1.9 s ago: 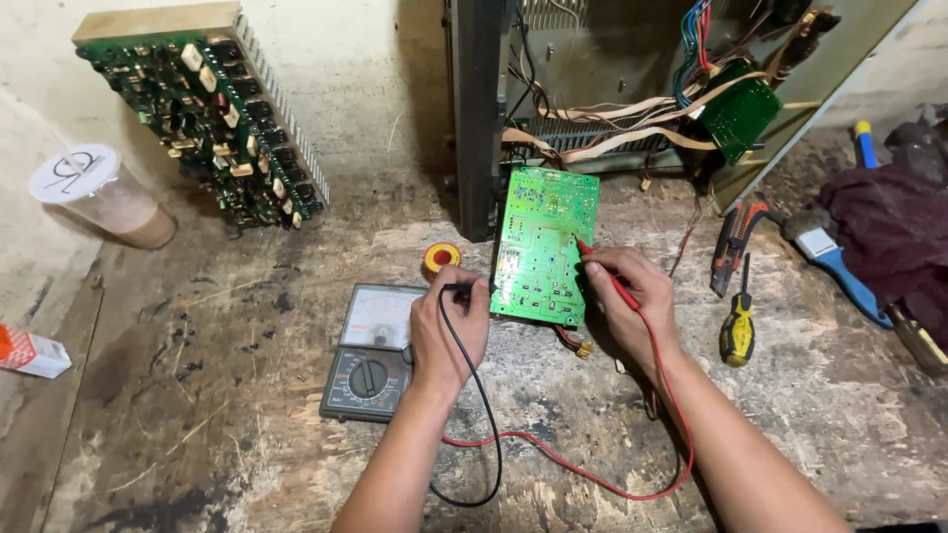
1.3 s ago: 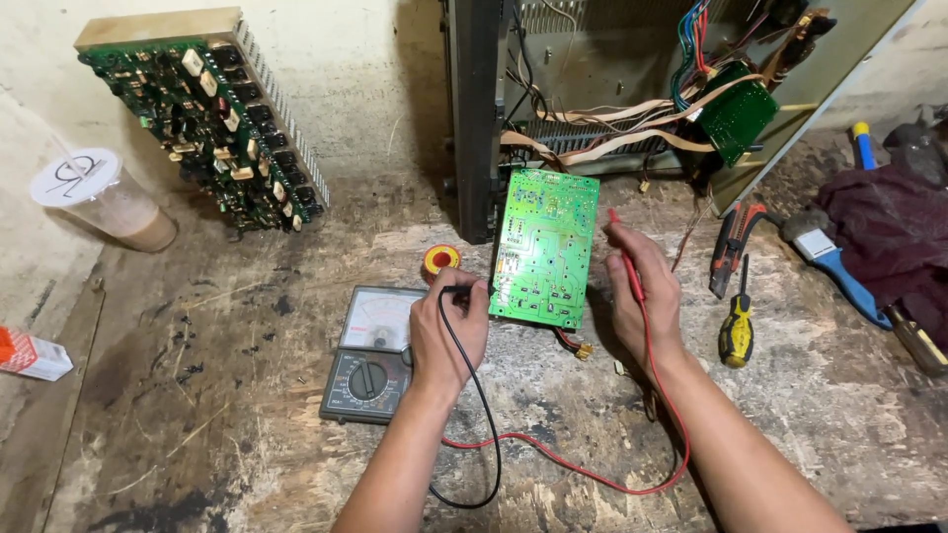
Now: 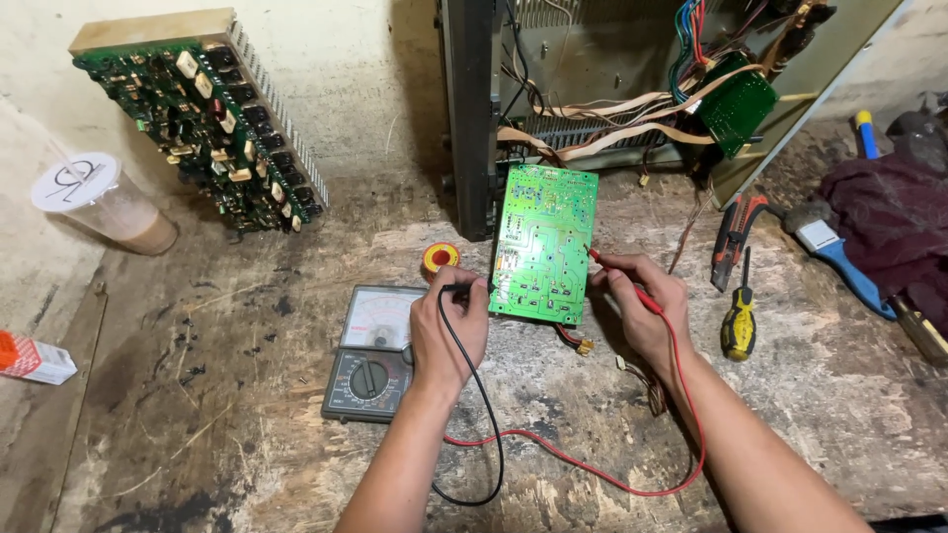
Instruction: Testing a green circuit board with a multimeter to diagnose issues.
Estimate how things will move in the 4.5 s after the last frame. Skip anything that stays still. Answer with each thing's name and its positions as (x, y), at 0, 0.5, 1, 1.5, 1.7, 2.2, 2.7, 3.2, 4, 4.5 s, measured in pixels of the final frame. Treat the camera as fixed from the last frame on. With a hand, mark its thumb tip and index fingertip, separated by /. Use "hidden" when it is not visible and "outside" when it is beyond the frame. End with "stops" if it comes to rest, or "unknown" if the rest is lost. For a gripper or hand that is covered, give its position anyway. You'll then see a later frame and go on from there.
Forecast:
red multimeter probe: (630, 284) (634, 289) (640, 287) (647, 271) (646, 270) (651, 270) (640, 274) (642, 273) (643, 271) (630, 282)
right hand: (612, 271)/(598, 259) (619, 276)/(600, 269) (623, 275)/(600, 270) (637, 261)/(613, 258) (636, 256)/(613, 257) (639, 257)/(617, 260) (630, 262)/(610, 262) (635, 259)/(614, 260) (636, 258)/(615, 257) (616, 270)/(597, 273)

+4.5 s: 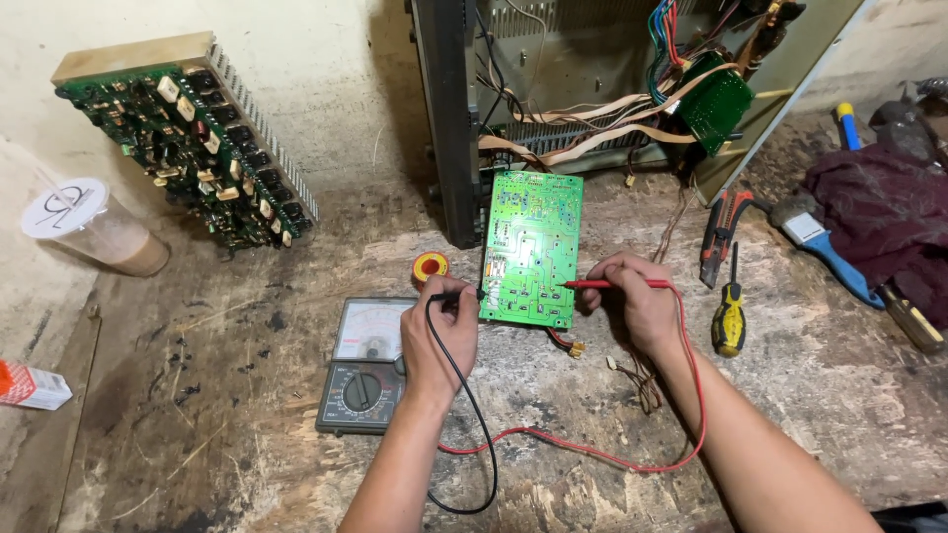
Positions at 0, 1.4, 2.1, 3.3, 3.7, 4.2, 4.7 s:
red multimeter probe: (618, 284) (602, 272) (597, 279) (529, 263) (538, 257) stops
right hand: (603, 273)/(585, 276) (579, 262)/(576, 240) (574, 264)/(566, 239) (510, 254)/(505, 239) (521, 247)/(516, 232) stops

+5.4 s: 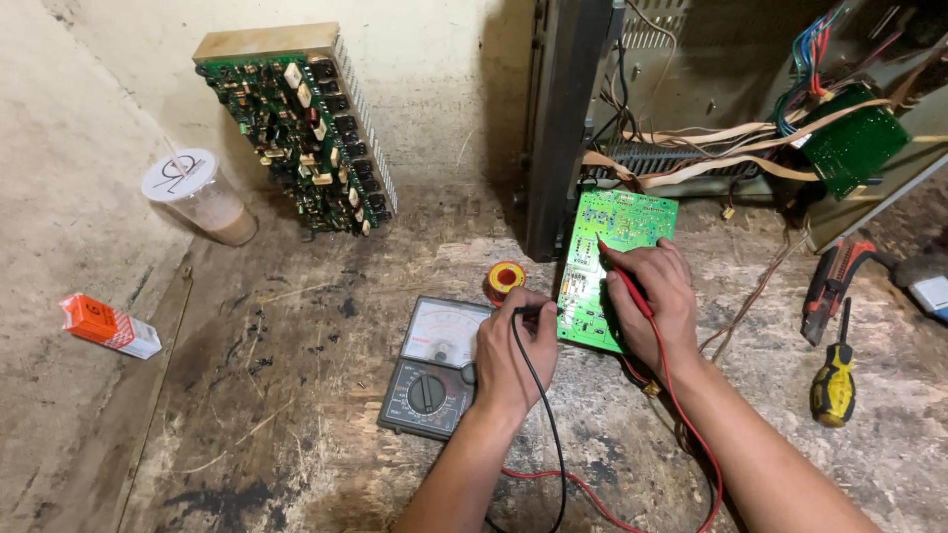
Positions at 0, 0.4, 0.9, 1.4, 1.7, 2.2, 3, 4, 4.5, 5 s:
green circuit board: (604, 266) (604, 266) (604, 266) (604, 266) (604, 266) (604, 266) (604, 266) (693, 296) (694, 283) (676, 265)
red multimeter probe: (630, 287) (630, 286) (632, 287) (631, 287) (618, 298) (622, 298) (595, 299) (748, 388) (757, 296) (716, 292)
black multimeter probe: (530, 312) (529, 311) (529, 312) (534, 313) (531, 310) (533, 312) (539, 309) (514, 303) (517, 307) (547, 307)
left hand: (552, 309)/(550, 311) (553, 308)/(551, 310) (551, 310)/(550, 313) (556, 312)/(554, 317) (555, 308)/(553, 312) (556, 308)/(554, 310) (558, 308)/(556, 309) (526, 298)/(525, 301) (528, 303)/(527, 301) (558, 304)/(561, 287)
right hand: (609, 274)/(608, 257) (609, 273)/(608, 256) (610, 274)/(609, 256) (609, 275)/(608, 255) (592, 285)/(588, 267) (597, 283)/(591, 268) (579, 288)/(575, 269) (696, 405)/(701, 357) (733, 333)/(721, 270) (652, 342)/(705, 261)

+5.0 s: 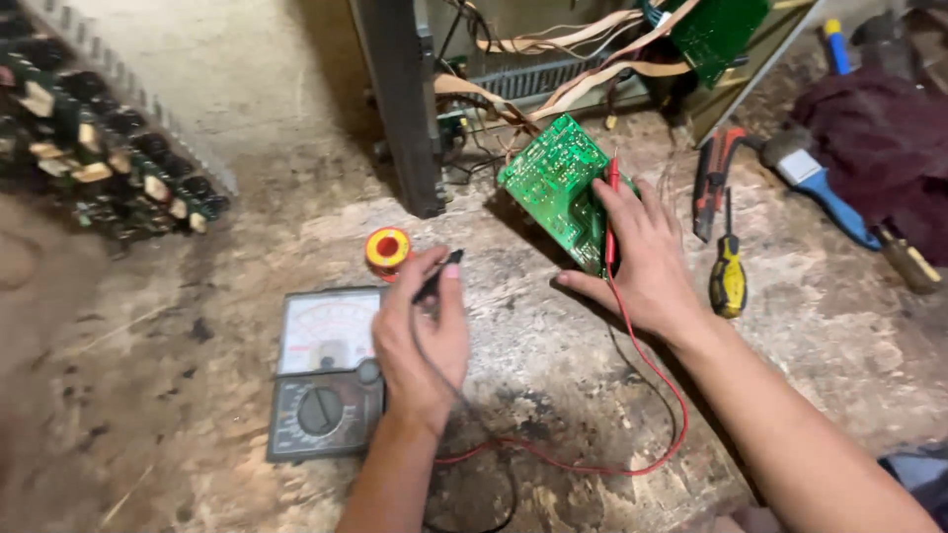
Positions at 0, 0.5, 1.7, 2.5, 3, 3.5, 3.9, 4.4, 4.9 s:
green circuit board: (567, 195) (618, 202) (612, 181) (611, 183) (609, 183) (608, 183) (605, 187) stops
red multimeter probe: (612, 215) (630, 207) stops
black multimeter probe: (436, 277) (489, 251) (527, 251) stops
left hand: (448, 270)/(447, 249) (518, 225)/(510, 216) (551, 234)/(539, 233) (551, 234)/(539, 233) (553, 233)/(541, 233) (550, 233)/(541, 232) (549, 232)/(539, 231) (549, 233)/(540, 232) (554, 234)/(545, 235)
right hand: (560, 283)/(596, 184) (588, 204)/(593, 182) (595, 206)/(592, 222) (597, 207)/(591, 224) (597, 206)/(593, 222) (594, 211)/(588, 223) (596, 210)/(592, 223) stops

